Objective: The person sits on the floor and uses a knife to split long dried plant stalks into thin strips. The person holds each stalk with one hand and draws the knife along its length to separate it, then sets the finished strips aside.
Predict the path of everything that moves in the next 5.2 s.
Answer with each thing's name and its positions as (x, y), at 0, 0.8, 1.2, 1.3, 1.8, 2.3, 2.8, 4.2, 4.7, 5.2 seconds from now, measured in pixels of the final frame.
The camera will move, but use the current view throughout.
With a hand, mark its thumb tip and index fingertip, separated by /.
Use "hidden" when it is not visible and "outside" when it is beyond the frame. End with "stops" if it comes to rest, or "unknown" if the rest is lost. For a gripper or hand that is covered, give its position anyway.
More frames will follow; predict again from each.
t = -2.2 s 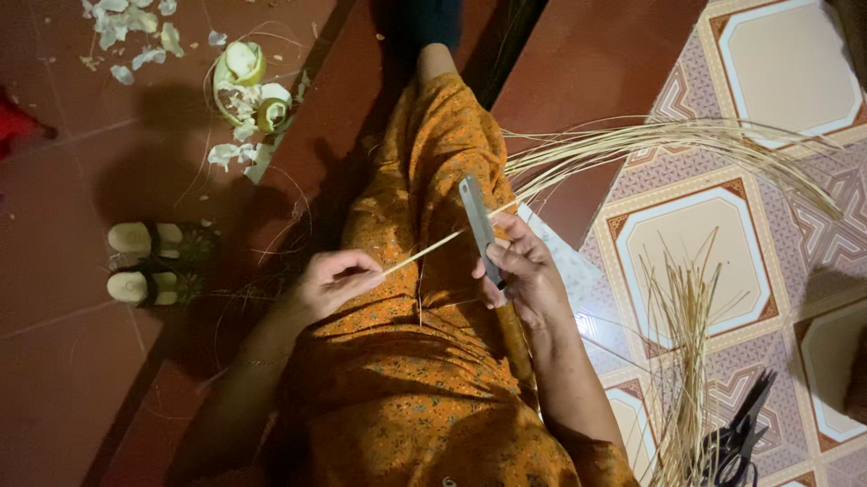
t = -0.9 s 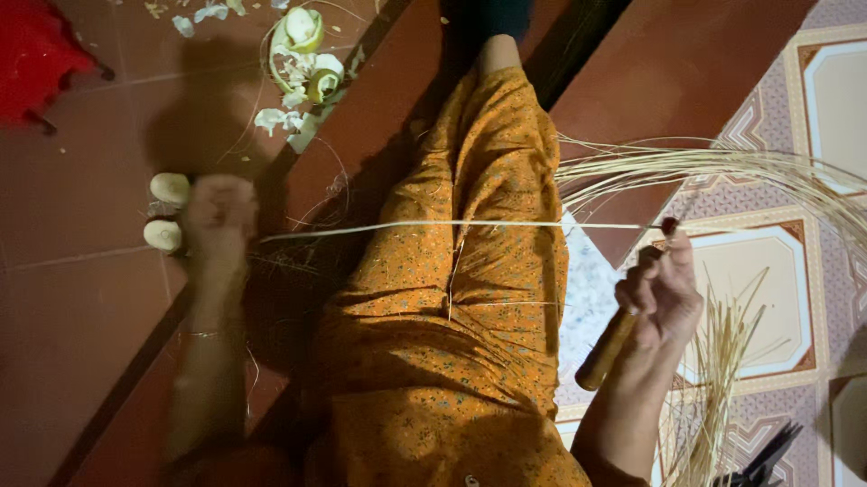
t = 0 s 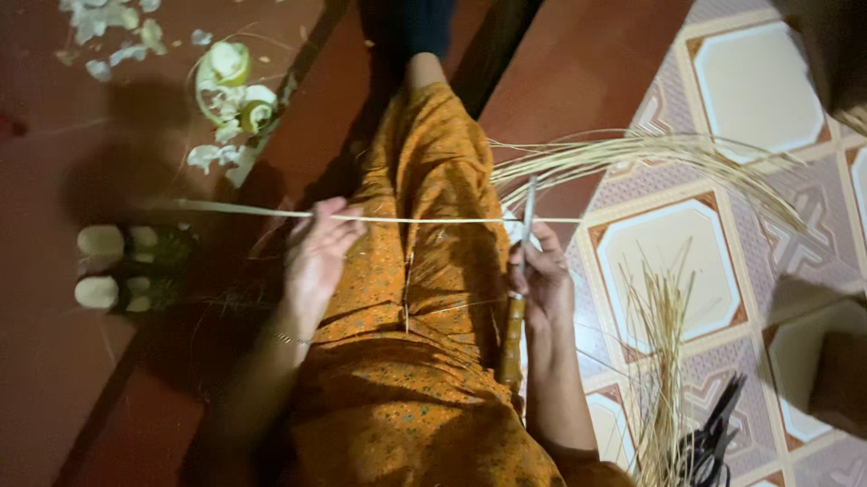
knife with wooden handle: (520, 277) (515, 289) (493, 301) (496, 302) (473, 292) (478, 288) (500, 279) (557, 247) (408, 292) (404, 287)
thin dried stalk strip: (386, 219) (190, 151) (570, 134) (590, 121) (609, 203) (558, 221) (488, 240) (265, 198) (418, 162) (556, 258)
left hand: (313, 204)/(339, 202) (151, 108)/(153, 109) (419, 180)/(419, 177) (428, 184)/(427, 183) (437, 260)/(437, 256) (393, 276)/(394, 274) (336, 288)/(336, 288) (154, 307)/(156, 304) (292, 216)/(295, 208) (613, 361)/(616, 368)
right hand: (532, 246)/(532, 225) (518, 258)/(509, 222) (492, 279)/(484, 218) (497, 279)/(491, 214) (474, 266)/(469, 245) (480, 262)/(480, 253) (502, 250)/(503, 243) (562, 211)/(559, 203) (401, 256)/(390, 246) (392, 253)/(384, 243)

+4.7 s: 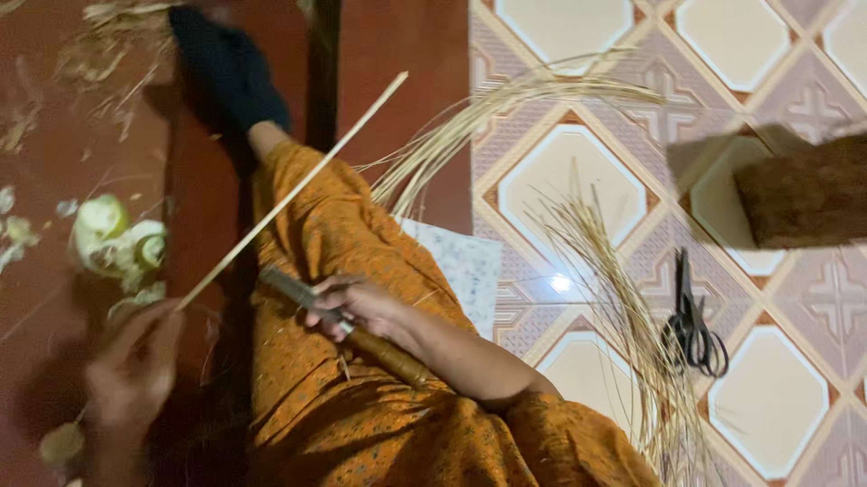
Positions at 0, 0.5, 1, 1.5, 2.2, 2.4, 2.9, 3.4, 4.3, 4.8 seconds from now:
knife with wooden handle: (343, 327) (331, 325) (347, 334) (348, 333) (352, 328) (351, 326) (346, 319) (384, 292) (346, 318) (356, 305)
thin dried stalk strip: (278, 208) (449, 227) hidden hidden hidden hidden hidden hidden hidden hidden
thin dried stalk strip: hidden hidden hidden hidden hidden hidden (531, 75) (470, 94) (403, 157) (379, 190)
left hand: (174, 319)/(176, 310) (545, 289)/(553, 293) (496, 229)/(495, 234) (434, 200)/(424, 202) (396, 174)/(400, 172) (397, 168)/(402, 164) (427, 163)/(424, 168) (320, 185)/(323, 182) (304, 310)/(308, 301) (291, 342)/(300, 345)
right hand: (317, 298)/(305, 294) (300, 301)/(291, 296) (304, 301)/(295, 297) (306, 300)/(299, 299) (305, 288)/(294, 285) (303, 286)/(294, 283) (307, 293)/(300, 292) (364, 263)/(349, 255) (327, 301)/(314, 286) (336, 286)/(330, 274)

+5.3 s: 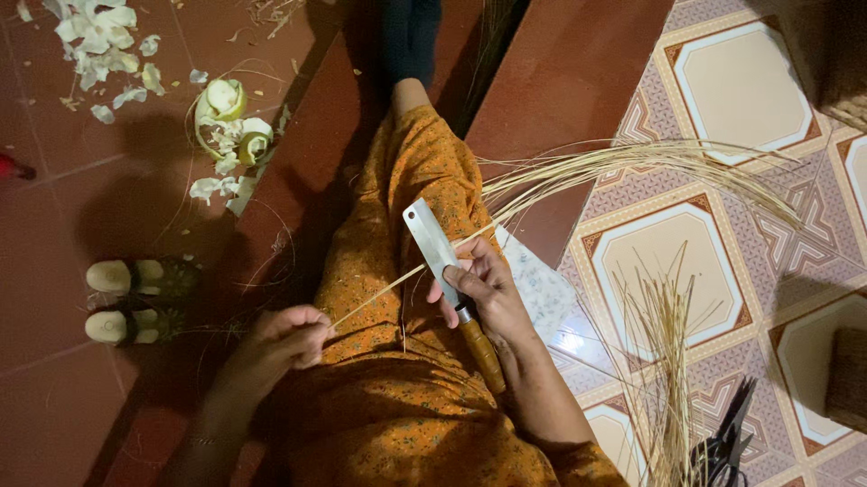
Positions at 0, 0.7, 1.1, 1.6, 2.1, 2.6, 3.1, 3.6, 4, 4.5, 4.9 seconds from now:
knife with wooden handle: (455, 296) (485, 287) (477, 283) (450, 301) (495, 282) (520, 272) (532, 265) (470, 280) (420, 275) (465, 262) (474, 271)
thin dried stalk strip: (494, 225) (448, 250) (436, 248) (553, 205) (463, 245) (414, 256) (290, 198) (35, 187) (347, 199) (377, 213) (367, 251)
left hand: (321, 331)/(326, 339) (260, 345)/(269, 349) (254, 326)/(263, 321) (393, 285)/(398, 285) (332, 299)/(338, 297) (281, 301)/(290, 298) (196, 259)/(199, 256) (21, 195)/(24, 199) (283, 227)/(285, 229) (326, 264)/(336, 256) (351, 266)/(355, 256)
right hand: (451, 270)/(452, 258) (481, 252)/(484, 239) (473, 252)/(477, 242) (445, 273)/(444, 261) (494, 250)/(499, 239) (525, 240)/(531, 228) (537, 226)/(539, 217) (459, 245)/(449, 222) (407, 242)/(390, 194) (458, 226)/(444, 190) (464, 240)/(452, 201)

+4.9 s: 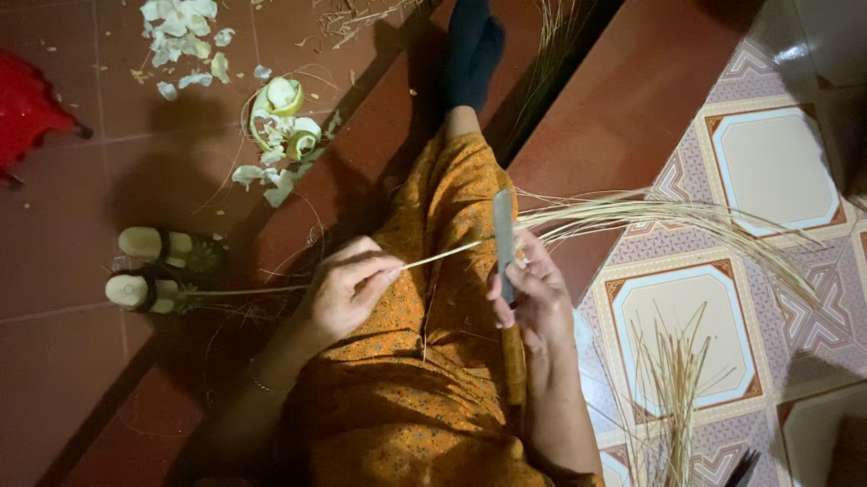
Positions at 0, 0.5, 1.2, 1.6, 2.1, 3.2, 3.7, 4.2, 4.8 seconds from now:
knife with wooden handle: (509, 300) (450, 328) (482, 313) (494, 307) (461, 322) (523, 281) (422, 252) (452, 131) (406, 319)
thin dried stalk strip: (413, 264) (452, 275) (421, 285) (379, 292) (413, 291) (306, 248) (408, 201) (303, 220) (554, 176)
left hand: (395, 275)/(400, 266) (412, 293)/(414, 287) (358, 306)/(360, 303) (314, 310)/(317, 308) (386, 305)/(389, 303) (269, 285)/(272, 281) (362, 235)/(361, 232) (268, 256)/(268, 255) (360, 293)/(368, 293)
right hand: (506, 269)/(499, 231) (446, 301)/(441, 282) (480, 285)/(485, 271) (493, 277)/(498, 266) (458, 294)/(456, 280) (526, 247)/(527, 238) (404, 227)/(402, 199) (444, 146)/(449, 115) (391, 291)/(386, 276)

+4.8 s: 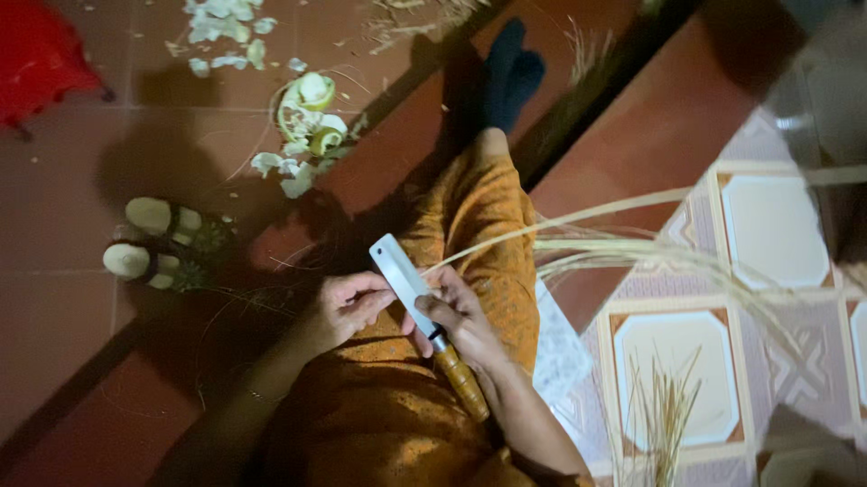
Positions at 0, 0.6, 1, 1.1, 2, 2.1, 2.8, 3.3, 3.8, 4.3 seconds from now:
knife with wooden handle: (431, 329) (460, 321) (475, 318) (481, 317) (520, 308) (523, 306) (485, 319) (506, 317) (542, 315) (468, 339)
thin dried stalk strip: (589, 212) (540, 243) (537, 247) (531, 251) (467, 272) (463, 270) (516, 264) (459, 284) (420, 278) (449, 241)
left hand: (387, 298)/(394, 298) (370, 315)/(373, 319) (341, 326)/(345, 330) (332, 327)/(337, 331) (261, 322)/(266, 323) (259, 320)/(261, 323) (395, 297)/(398, 296) (372, 304)/(373, 304) (327, 298)/(330, 300) (398, 271)/(403, 258)
right hand: (420, 300)/(416, 284) (456, 295)/(455, 280) (476, 292)/(475, 279) (482, 290)/(481, 279) (525, 277)/(526, 271) (530, 275)/(533, 270) (487, 288)/(493, 280) (512, 286)/(515, 280) (555, 276)/(560, 272) (465, 311)/(461, 275)

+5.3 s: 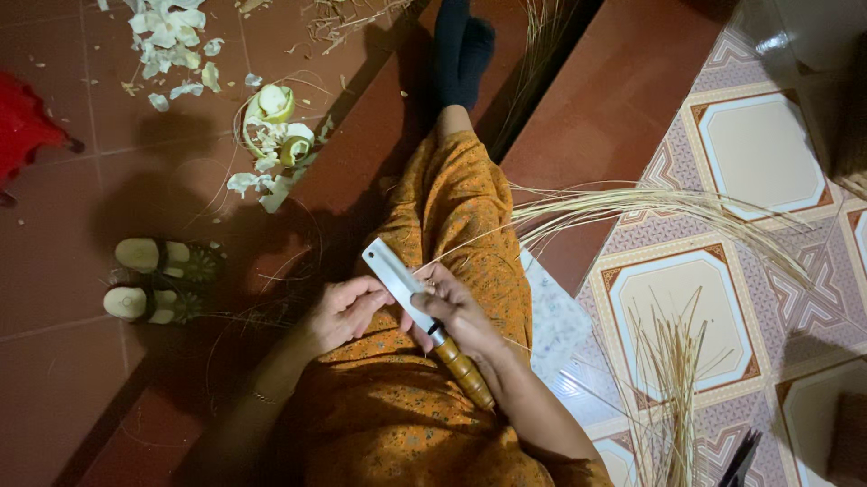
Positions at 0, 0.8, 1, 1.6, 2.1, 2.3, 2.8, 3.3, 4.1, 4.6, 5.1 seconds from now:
knife with wooden handle: (429, 326) (486, 290) (464, 301) (487, 294) (522, 283) (543, 280) (428, 300) (433, 306) (426, 312) (443, 317) (447, 293)
thin dried stalk strip: (481, 237) (443, 259) (464, 250) (439, 266) (391, 275) (318, 224) (474, 284) hidden hidden hidden hidden
left hand: (378, 298)/(388, 303) (321, 321)/(330, 327) (350, 313)/(357, 306) (339, 311)/(346, 308) (273, 316)/(280, 312) (227, 298)/(231, 300) (422, 271)/(425, 264) (629, 462)/(678, 446) (593, 205)/(584, 202) (594, 190)/(591, 193) (599, 138)/(600, 137)
right hand: (417, 295)/(413, 282) (481, 257)/(484, 253) (458, 269)/(459, 263) (484, 261)/(487, 258) (526, 249)/(531, 245) (551, 246)/(551, 240) (430, 256)/(417, 247) (434, 267)/(421, 256) (419, 258)/(410, 246) (423, 260)/(415, 244) (449, 257)/(444, 231)

